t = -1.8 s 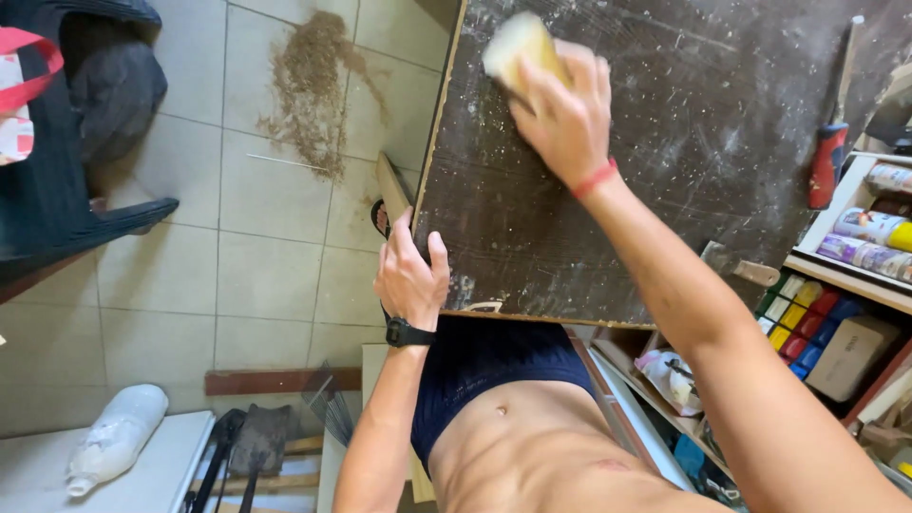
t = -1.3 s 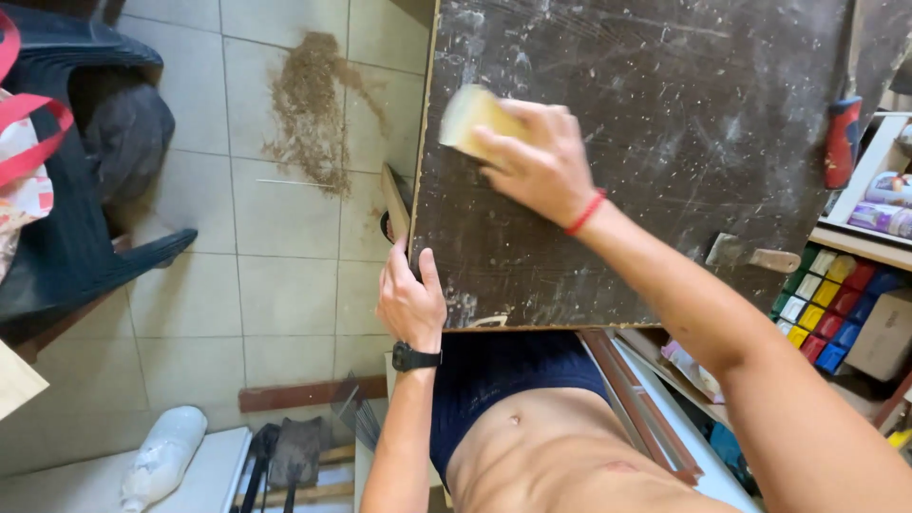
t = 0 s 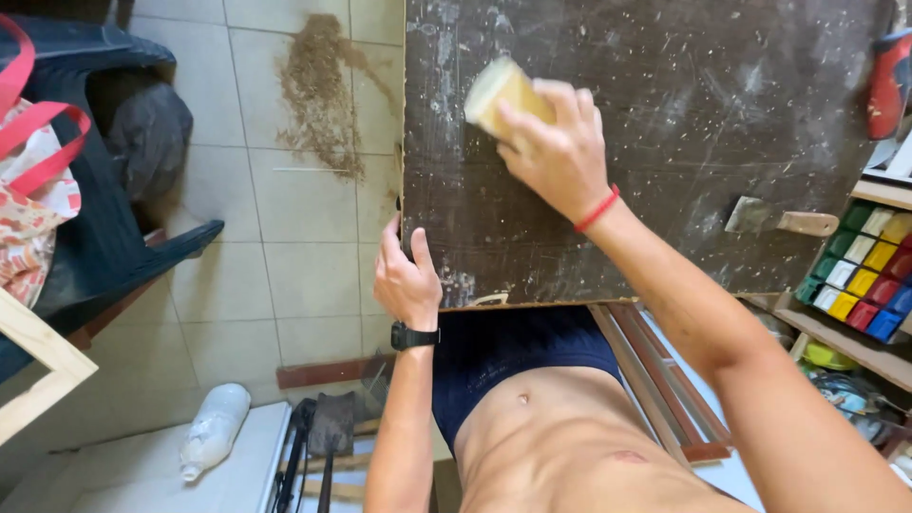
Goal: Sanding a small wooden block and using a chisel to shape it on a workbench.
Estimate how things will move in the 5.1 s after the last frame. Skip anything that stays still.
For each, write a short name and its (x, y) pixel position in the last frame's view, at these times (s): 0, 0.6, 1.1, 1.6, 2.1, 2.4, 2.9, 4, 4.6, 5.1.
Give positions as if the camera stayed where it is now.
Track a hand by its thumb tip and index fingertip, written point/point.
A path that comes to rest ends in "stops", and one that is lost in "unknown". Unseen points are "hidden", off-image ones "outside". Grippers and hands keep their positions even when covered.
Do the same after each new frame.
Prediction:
wooden sanding block with sandpaper: (510, 105) (457, 169) (739, 127) (741, 135) stops
chisel with red and blue handle: (893, 50) (893, 50) (893, 50) (908, 16) (658, 162) (543, 205) (514, 226) (495, 211) (503, 200) (507, 206)
left hand: (418, 231)/(398, 216) (426, 236)/(401, 216) (435, 26)/outside unknown
right hand: (507, 140)/(503, 112) (473, 213)/(469, 184) (745, 149)/(807, 103) (883, 96)/outside (692, 232)/(691, 181) (583, 272)/(583, 235) (552, 300)/(550, 292) (521, 292)/(536, 323) (527, 281)/(542, 313) (534, 287)/(554, 316)

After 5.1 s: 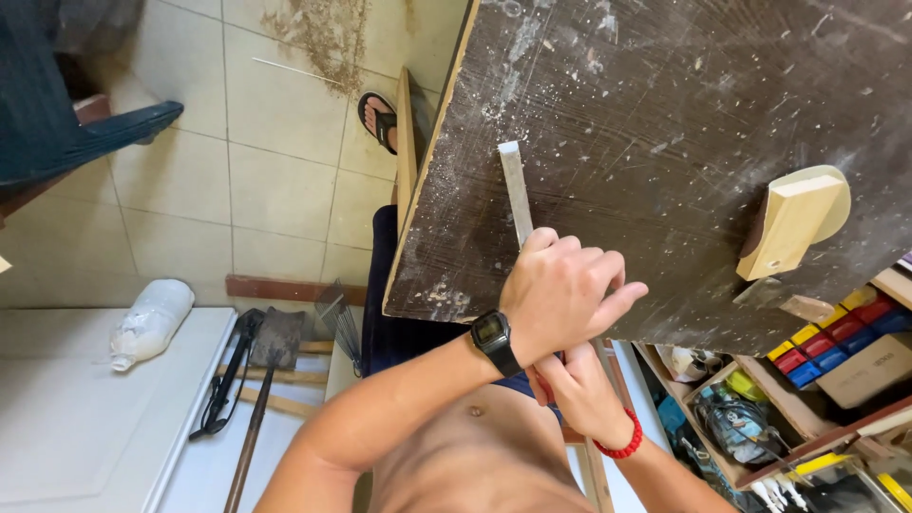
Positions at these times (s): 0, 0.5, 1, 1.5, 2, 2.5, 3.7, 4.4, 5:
chisel with red and blue handle: (532, 259) (524, 253) (513, 254) (517, 259) (508, 255) (518, 228) (535, 210) (524, 222) (521, 194)
left hand: (646, 283)/(605, 284) (641, 274)/(602, 272) (640, 285)/(584, 284) (643, 285)/(582, 288) (638, 281)/(578, 287) (648, 276)/(584, 279) (679, 280)/(603, 279) (672, 277)/(597, 290) (675, 255)/(594, 264)
right hand: (535, 354)/(548, 397) (527, 351)/(538, 393) (521, 354)/(528, 394) (523, 349)/(530, 389) (514, 346)/(523, 386) (518, 336)/(521, 376) (535, 324)/(538, 362) (532, 332)/(536, 376) (532, 315)/(535, 355)

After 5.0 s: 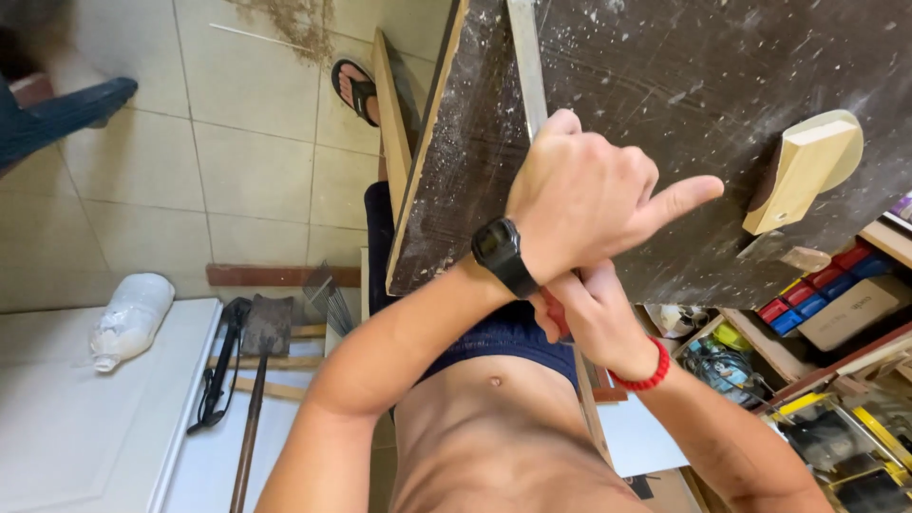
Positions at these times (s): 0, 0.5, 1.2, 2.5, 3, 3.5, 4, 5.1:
chisel with red and blue handle: (542, 154) (554, 208) (556, 174) (543, 150) (536, 170) (536, 162) (534, 158) (541, 170)
left hand: (715, 211)/(616, 226) (710, 248)/(618, 264) (719, 214)/(634, 238) (708, 185)/(624, 216) (696, 186)/(621, 216) (684, 190)/(615, 223) (683, 182)/(620, 218) (683, 185)/(625, 223)
right hand: (549, 285)/(554, 325) (565, 309)/(573, 346) (567, 292)/(567, 328) (550, 263)/(545, 299) (540, 263)/(537, 303) (543, 268)/(541, 322) (545, 266)/(539, 315) (543, 271)/(543, 322)

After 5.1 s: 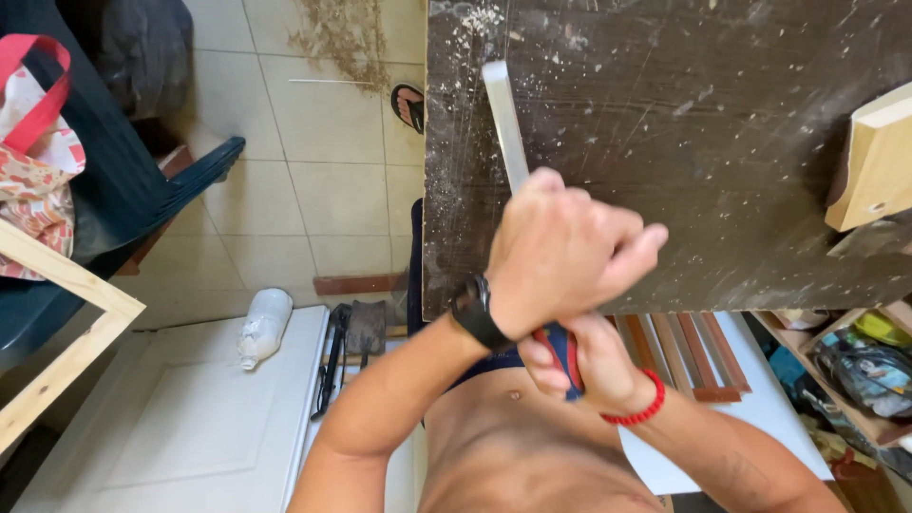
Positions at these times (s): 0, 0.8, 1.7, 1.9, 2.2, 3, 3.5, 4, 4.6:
chisel with red and blue handle: (526, 214) (527, 210) (518, 206) (510, 164) (499, 171) (491, 195) (482, 192) (674, 171) (827, 205)
left hand: (658, 225)/(609, 264) (661, 222)/(610, 260) (651, 210)/(605, 247) (645, 185)/(597, 222) (635, 189)/(583, 233) (622, 208)/(574, 250) (612, 200)/(566, 246) (629, 362)/(665, 321) (593, 154)/(634, 77)
right hand: (549, 306)/(552, 358) (550, 301)/(545, 346) (540, 291)/(542, 334) (532, 271)/(529, 311) (524, 278)/(521, 312) (515, 291)/(518, 329) (511, 280)/(509, 320) (671, 247)/(636, 273) (808, 288)/(756, 266)

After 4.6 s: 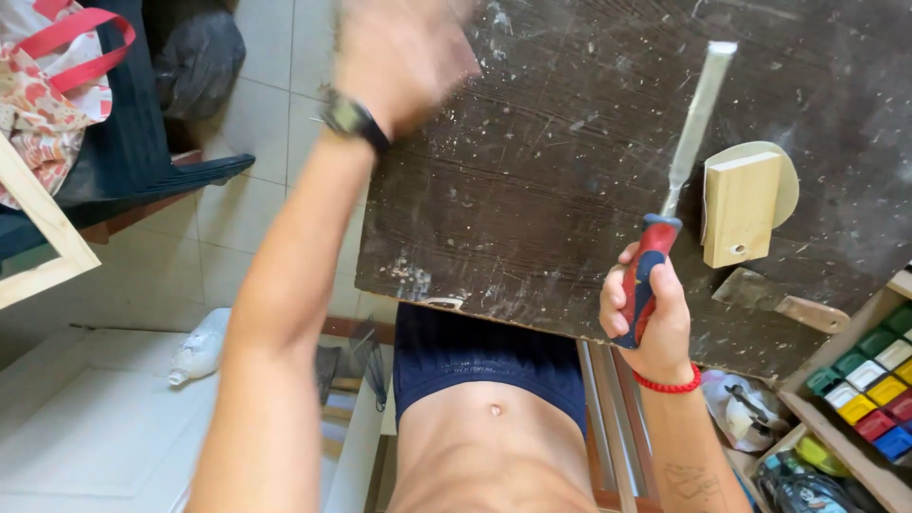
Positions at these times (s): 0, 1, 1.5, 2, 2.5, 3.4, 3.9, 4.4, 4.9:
chisel with red and blue handle: (673, 197) (546, 183) (543, 175) (545, 173) (540, 160) (529, 146) (525, 150) (521, 159) (515, 164)
left hand: (498, 118)/(519, 48) (640, 205)/(602, 203) (638, 192)/(598, 198) (639, 192)/(601, 200) (636, 176)/(598, 189) (630, 172)/(584, 180) (628, 180)/(585, 186) (618, 180)/(575, 189) (611, 184)/(570, 192)
right hand: (659, 264)/(627, 252) (570, 255)/(564, 291) (568, 247)/(564, 285) (573, 249)/(567, 285) (566, 238)/(564, 282) (557, 226)/(558, 272) (548, 226)/(555, 277) (543, 230)/(551, 280) (535, 231)/(546, 283)

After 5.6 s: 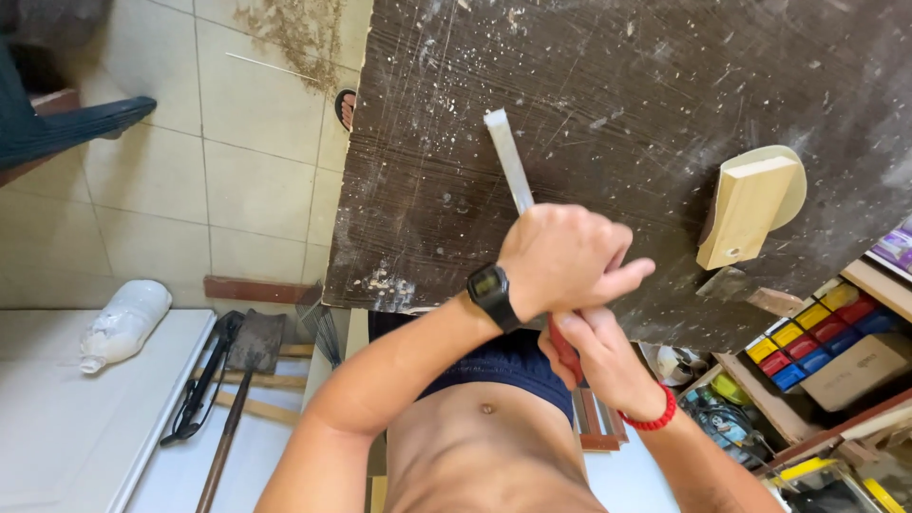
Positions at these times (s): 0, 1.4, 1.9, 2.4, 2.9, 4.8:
chisel with red and blue handle: (534, 237) (550, 253) (550, 248) (553, 249) (536, 258) hidden
left hand: (648, 272)/(601, 274) (660, 286)/(613, 290) (662, 290)/(610, 287) (659, 291)/(610, 287) (645, 287)/(596, 287) (389, 309)/(378, 290)
right hand: (554, 317)/(568, 368) (565, 329)/(580, 380) (565, 324)/(582, 383) (567, 322)/(577, 381) (555, 326)/(574, 382) unknown

